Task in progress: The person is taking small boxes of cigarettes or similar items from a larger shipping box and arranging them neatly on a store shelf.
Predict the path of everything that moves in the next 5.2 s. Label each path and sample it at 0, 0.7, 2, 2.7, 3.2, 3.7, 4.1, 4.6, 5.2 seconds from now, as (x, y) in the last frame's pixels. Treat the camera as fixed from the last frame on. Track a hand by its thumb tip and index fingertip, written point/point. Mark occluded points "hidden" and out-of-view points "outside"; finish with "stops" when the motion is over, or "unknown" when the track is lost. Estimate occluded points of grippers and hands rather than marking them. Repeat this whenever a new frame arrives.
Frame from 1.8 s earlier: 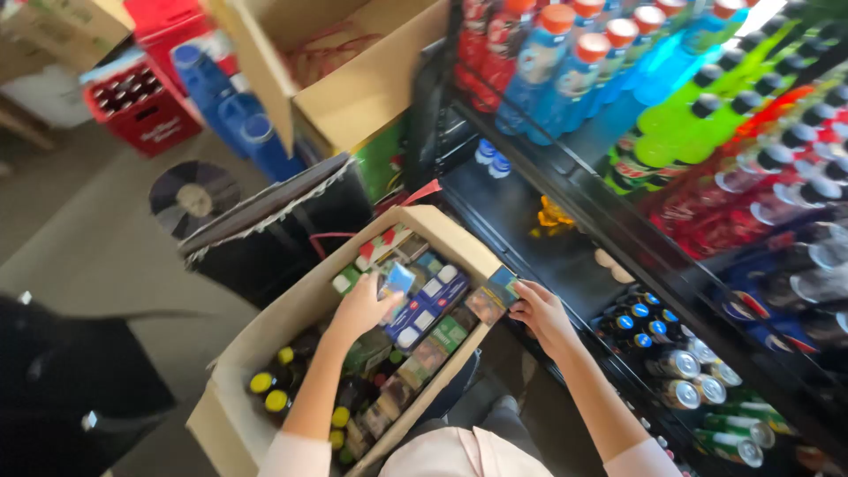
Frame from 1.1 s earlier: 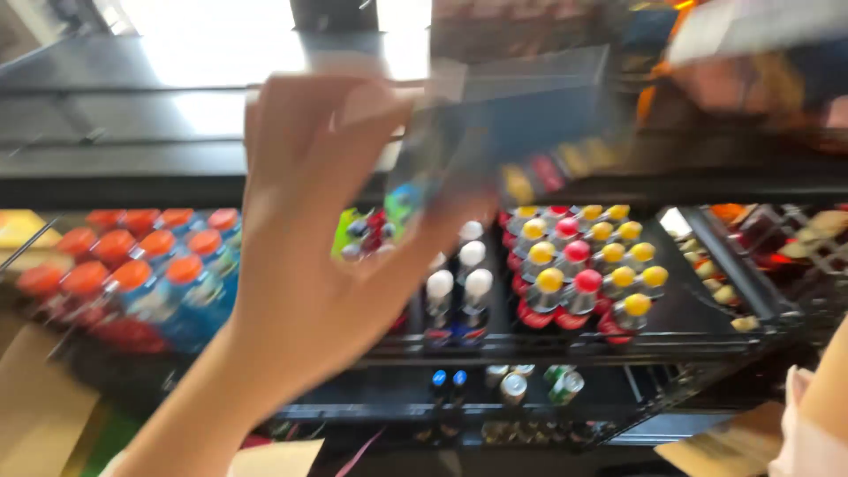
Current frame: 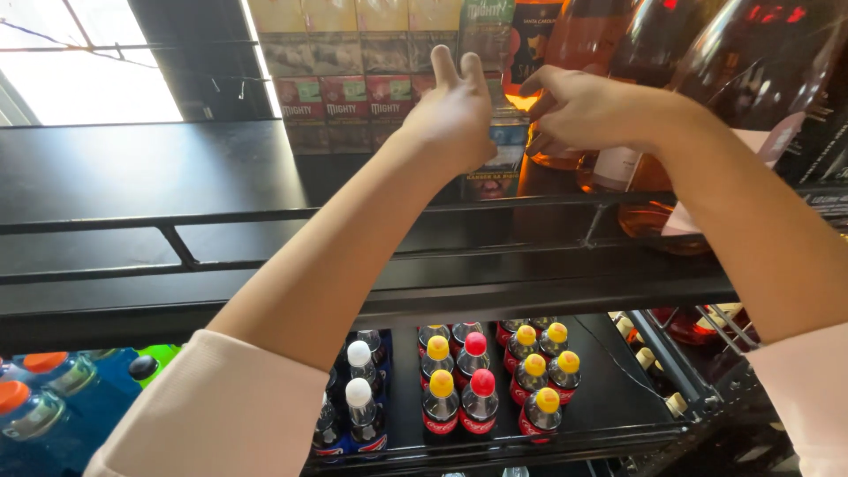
left hand: (486, 158)/(462, 77) (467, 153)/(466, 146) (65, 310)/(58, 287) outside outside outside outside outside outside
right hand: (540, 132)/(524, 98) (516, 153)/(516, 132) (252, 181)/(227, 163) outside outside outside outside outside outside

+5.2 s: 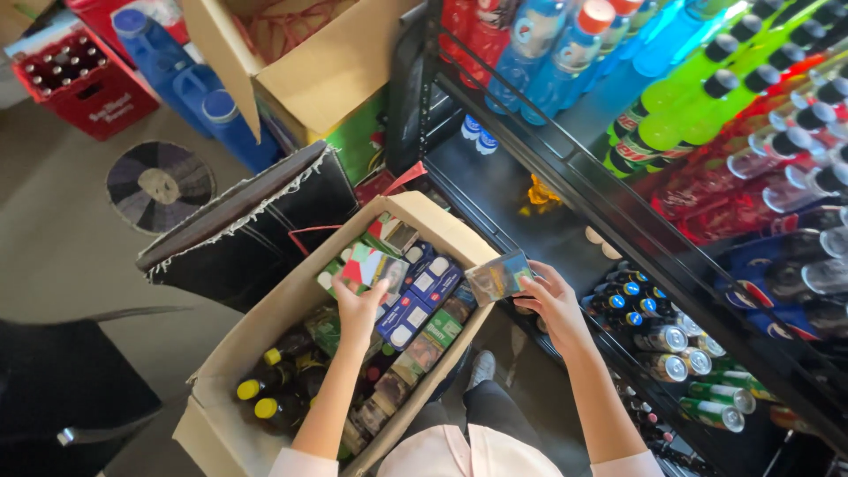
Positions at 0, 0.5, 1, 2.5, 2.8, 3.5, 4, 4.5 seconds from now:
blue cigarette pack: (500, 277) outside hidden hidden hidden hidden hidden hidden
red and white Marlboro pack: (372, 272) (624, 266) hidden hidden hidden outside hidden hidden
left hand: (384, 282)/(354, 265) (593, 286)/(572, 232) unknown
right hand: (525, 278)/(522, 262) outside unknown

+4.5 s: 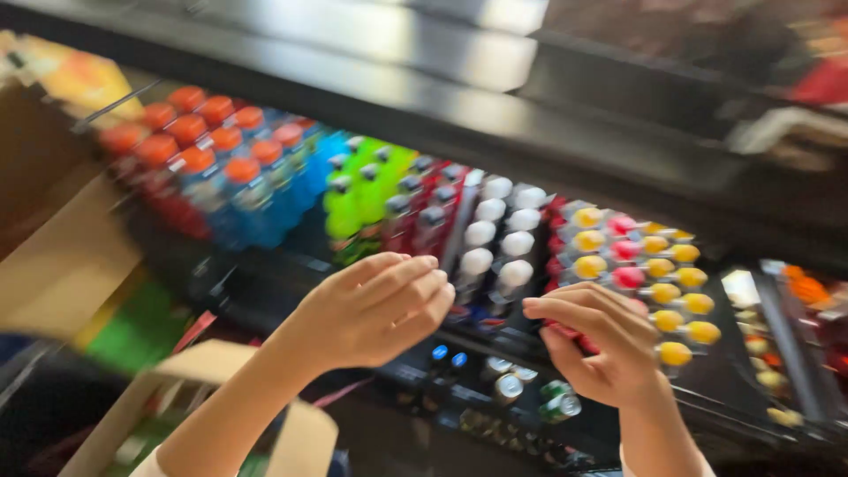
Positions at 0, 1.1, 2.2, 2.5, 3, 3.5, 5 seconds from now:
red and white Marlboro pack: hidden (186, 396) outside outside outside outside (324, 368)
left hand: (431, 303)/(446, 287) (202, 394)/(173, 420) outside outside outside outside (172, 456)/(98, 409)
right hand: (556, 311)/(548, 295) (247, 424)/(246, 426) outside outside (209, 466)/(208, 453) (238, 461)/(239, 454) (363, 359)/(361, 316)

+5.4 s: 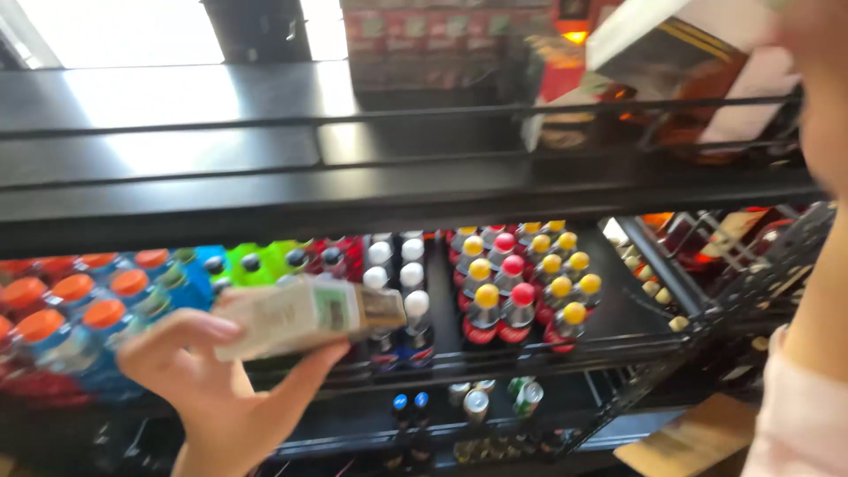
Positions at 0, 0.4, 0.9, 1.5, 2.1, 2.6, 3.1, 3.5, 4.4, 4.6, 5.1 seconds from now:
red and white Marlboro pack: (562, 109) (562, 109) (563, 103) (479, 45) hidden hidden hidden hidden hidden hidden hidden
red and white Marlboro pack: (676, 60) (623, 81) (599, 115) (518, 47) (474, 66) (476, 82) (479, 85) (496, 57) stops
white and gold Marlboro pack: (311, 318) (402, 229) (379, 181) outside (376, 4) (381, 7) (382, 9) (373, 9) (448, 56) stops
left hand: (336, 345)/(206, 325) (408, 263)/(314, 233) (389, 220)/(303, 175) (376, 35)/outside (378, 37)/outside (384, 47)/outside (383, 49)/outside (376, 40)/outside (440, 47)/outside (441, 44)/(439, 20) (444, 78)/(437, 89)
right hand: (795, 17)/(759, 43) (653, 67)/(642, 24) (643, 100)/(612, 74) (553, 27)/outside (487, 64)/(460, 30) (486, 76)/(450, 80) (487, 71)/(454, 79) (460, 24)/(450, 1) outside outside outside

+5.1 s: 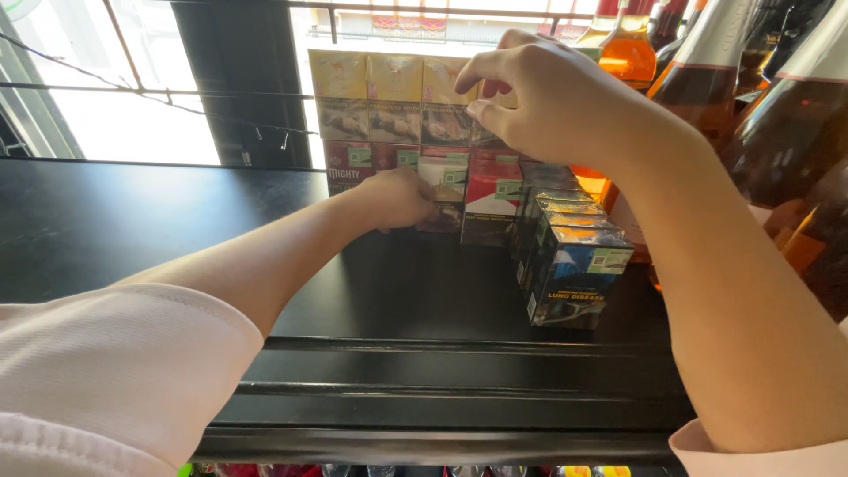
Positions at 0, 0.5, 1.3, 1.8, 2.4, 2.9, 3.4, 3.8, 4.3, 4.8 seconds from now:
white and gold Marlboro pack: hidden hidden hidden hidden hidden outside outside outside (493, 163) (464, 183)
white and gold Marlboro pack: hidden hidden hidden hidden hidden outside outside outside (293, 113) (439, 100)
left hand: (433, 212)/(426, 220) (416, 172)/(411, 160) unknown
right hand: (473, 110)/(465, 87) (453, 107)/(440, 81) outside outside outside outside outside outside (531, 153)/(511, 103) (485, 157)/(502, 142)

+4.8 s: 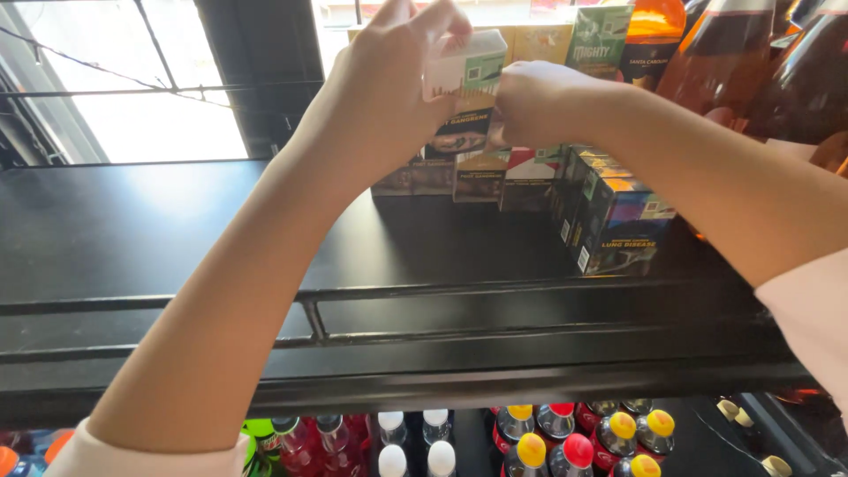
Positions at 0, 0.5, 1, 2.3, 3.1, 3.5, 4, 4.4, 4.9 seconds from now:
white and gold Marlboro pack: (482, 170) (482, 181) (496, 136) (496, 136) hidden hidden hidden hidden hidden
white and gold Marlboro pack: (462, 93) (448, 131) (470, 195) (483, 185) hidden hidden hidden hidden hidden
left hand: (451, 103)/(454, 38) (439, 134)/(450, 75) (464, 183)/(471, 144) (471, 166)/(475, 146) (62, 444)/(38, 382) outside outside outside outside
right hand: (500, 143)/(515, 127) (486, 155)/(492, 143) (514, 64)/(497, 29) (506, 96)/(491, 58) (202, 393)/(107, 335) outside outside outside outside

